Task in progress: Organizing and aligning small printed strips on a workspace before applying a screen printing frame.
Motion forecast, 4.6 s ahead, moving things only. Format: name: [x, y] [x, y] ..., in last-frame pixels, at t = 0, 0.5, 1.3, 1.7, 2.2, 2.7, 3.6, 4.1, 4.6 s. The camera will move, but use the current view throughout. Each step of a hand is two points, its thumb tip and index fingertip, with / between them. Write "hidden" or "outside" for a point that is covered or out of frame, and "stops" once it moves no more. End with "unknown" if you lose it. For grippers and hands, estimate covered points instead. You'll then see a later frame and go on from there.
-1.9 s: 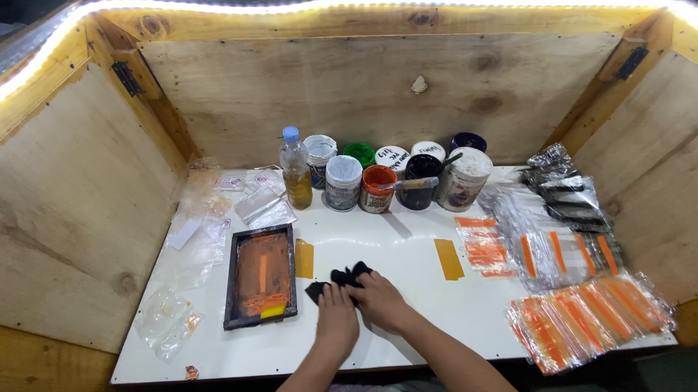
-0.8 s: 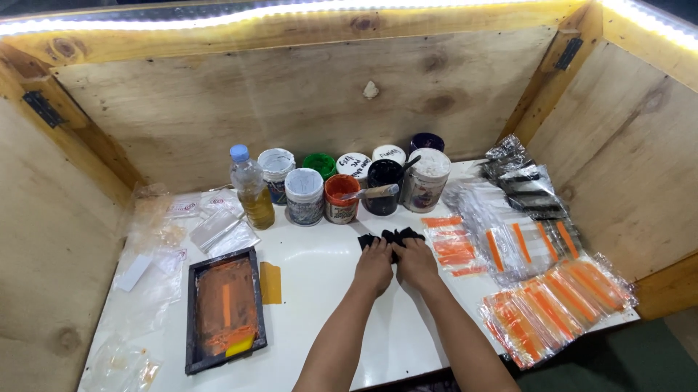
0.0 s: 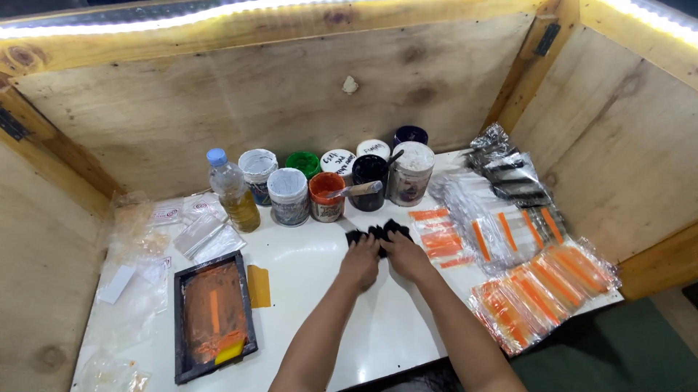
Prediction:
black cloth: [378, 234] [385, 295] [297, 269] [299, 262] [290, 269] [299, 255] [303, 252] [308, 250] [282, 243]
small white card: [117, 283] [117, 283] [117, 283] [117, 283] [117, 283] [117, 283] [136, 292] [106, 303] [97, 302]
clear plastic bag: hidden hidden hidden hidden hidden [117, 318] [142, 295] [128, 305] [266, 281]
left hand: [378, 254]/[378, 240] [384, 327]/[389, 304] [315, 290]/[306, 275] [323, 291]/[308, 269] [291, 282]/[282, 269] [246, 292]/[244, 286] [152, 299]/[140, 310] [90, 295]/[82, 293] [256, 263]/[262, 258]
right hand: [391, 251]/[378, 241] [393, 316]/[388, 307] [317, 280]/[309, 276] [320, 267]/[313, 260] [296, 288]/[294, 274] [308, 262]/[308, 251] [315, 259]/[306, 248] [319, 254]/[310, 237] [307, 253]/[299, 239]

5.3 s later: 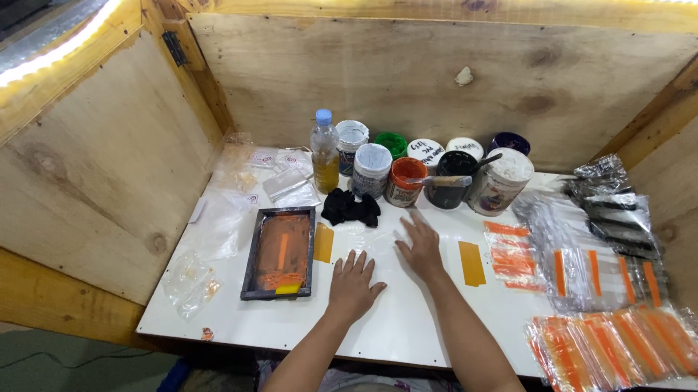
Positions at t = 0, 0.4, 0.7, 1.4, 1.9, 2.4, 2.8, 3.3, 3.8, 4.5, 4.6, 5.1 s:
black cloth: [350, 208] [350, 208] [350, 208] [378, 204] [453, 224] [460, 233] stops
screen printing frame with orange ink: [281, 253] [281, 253] [285, 252] [292, 248] [366, 244] [360, 245] [361, 248] stops
small yellow squeegee: [287, 289] [287, 289] [287, 289] [287, 289] [287, 289] [287, 289] [287, 289] [287, 289] [287, 289] [287, 289] [287, 289] [369, 287]
left hand: [384, 282]/[372, 263] [315, 242]/[311, 245] [264, 254]/[249, 250] [263, 251]/[257, 245] [342, 245]/[337, 240] [337, 244]/[333, 241] [338, 247]/[334, 246] [337, 247]/[334, 248] [335, 250]/[331, 250] [337, 250]/[330, 250] [338, 248]/[329, 249] [339, 288]/[333, 240]
right hand: [397, 240]/[399, 218] [385, 257]/[383, 250] [376, 245]/[373, 233] [392, 206]/[392, 197] [447, 230]/[456, 217] [389, 253]/[390, 240] [391, 252]/[391, 242] [393, 250]/[391, 243] [392, 248]/[389, 244] [393, 253]/[388, 245] [397, 249]/[394, 241] [369, 298]/[366, 284]

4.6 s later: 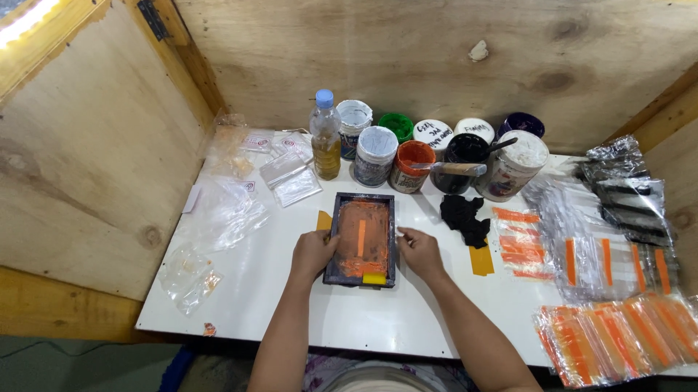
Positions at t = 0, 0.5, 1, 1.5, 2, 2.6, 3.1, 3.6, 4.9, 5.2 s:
small yellow squeegee: [374, 279] [374, 278] [374, 262] [369, 260] [368, 226] [360, 216] [364, 209] [356, 230] [358, 221] [356, 249]
left hand: [340, 237]/[330, 237] [341, 280]/[334, 229] [340, 286]/[336, 234] stops
right hand: [401, 237]/[397, 229] [373, 289]/[370, 275] [376, 261]/[379, 262] [373, 265]/[376, 268] [371, 226]/[368, 225] [360, 219]/[360, 220] [364, 213]/[364, 210] [356, 238]/[357, 237] [359, 221]/[358, 218] [357, 254]/[358, 249]

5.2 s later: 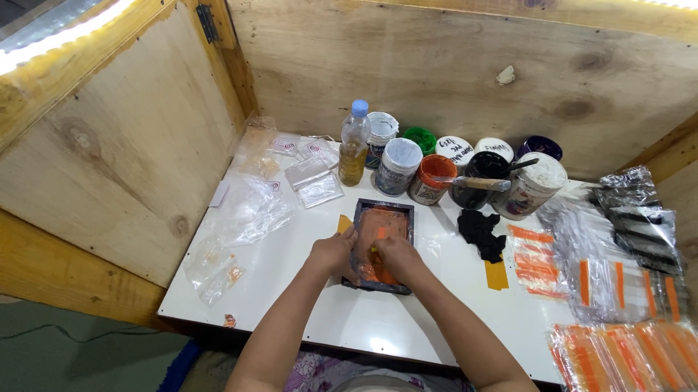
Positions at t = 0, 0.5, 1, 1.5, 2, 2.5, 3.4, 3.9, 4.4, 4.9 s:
small yellow squeegee: [375, 253] [374, 252] [373, 252] [381, 228] [379, 219] [373, 241] [371, 250] [369, 257] [369, 260] [380, 208]
left hand: [359, 286]/[356, 236] [354, 254]/[357, 208] [354, 254]/[359, 205] [353, 254]/[358, 203] [352, 253]/[357, 202] [352, 253]/[358, 204] [344, 275]/[353, 222] [339, 267]/[355, 222] [337, 269]/[354, 222] [342, 246]/[358, 202]
right hand: [376, 258]/[376, 253] [375, 252]/[373, 250] [378, 255]/[373, 251] [381, 235]/[378, 231] [376, 218]/[373, 215] [378, 246]/[372, 242] [378, 252]/[372, 248] [377, 257]/[373, 256] [374, 258]/[370, 258] [379, 215]/[376, 209]

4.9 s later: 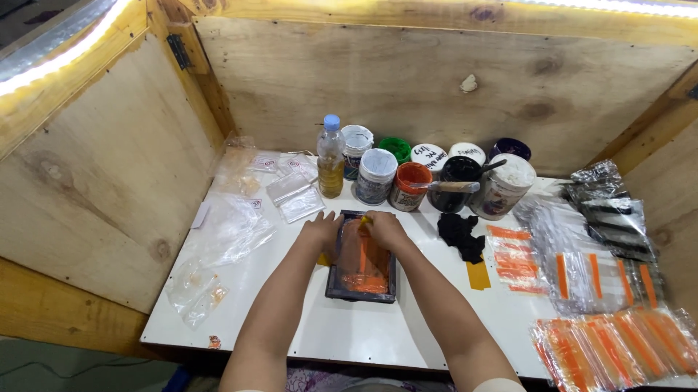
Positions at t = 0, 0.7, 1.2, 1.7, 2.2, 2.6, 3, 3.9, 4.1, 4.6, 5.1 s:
small yellow squeegee: [365, 221] [358, 255] [363, 250] [362, 231] [358, 275] [363, 221] [361, 228] [370, 226] [366, 222] [357, 253] [357, 273]
right hand: [364, 228]/[361, 222] [360, 257]/[360, 256] [361, 262]/[359, 256] [363, 233]/[361, 233] [364, 276]/[361, 278] [366, 224]/[362, 222] [362, 229]/[359, 229] [373, 228]/[369, 225] [368, 226]/[363, 222] [362, 250]/[360, 250] [360, 274]/[358, 275]

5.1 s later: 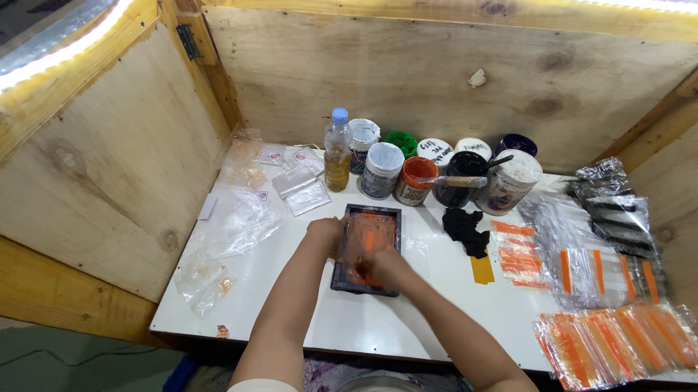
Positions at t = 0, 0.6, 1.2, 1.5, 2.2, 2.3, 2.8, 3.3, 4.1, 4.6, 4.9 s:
small yellow squeegee: [362, 267] [364, 231] [360, 272] [363, 267] [376, 225] [374, 218] [370, 226] [369, 225] [360, 271] [374, 217] [371, 225]
left hand: [332, 259]/[350, 218] [334, 260]/[349, 217] [335, 260]/[349, 217] [341, 279]/[348, 237] [341, 288]/[348, 241] [340, 289]/[348, 241] [352, 257]/[351, 218] [342, 253]/[349, 213] [341, 256]/[349, 215] [345, 278]/[347, 233] [343, 279]/[346, 236]
right hand: [365, 268]/[363, 269] [367, 229]/[365, 228] [370, 270]/[363, 268] [370, 265]/[361, 262] [374, 228]/[372, 224] [375, 222]/[372, 218] [371, 227]/[366, 223] [369, 227]/[366, 224] [368, 269]/[361, 267] [372, 223]/[370, 216] [371, 228]/[368, 228]

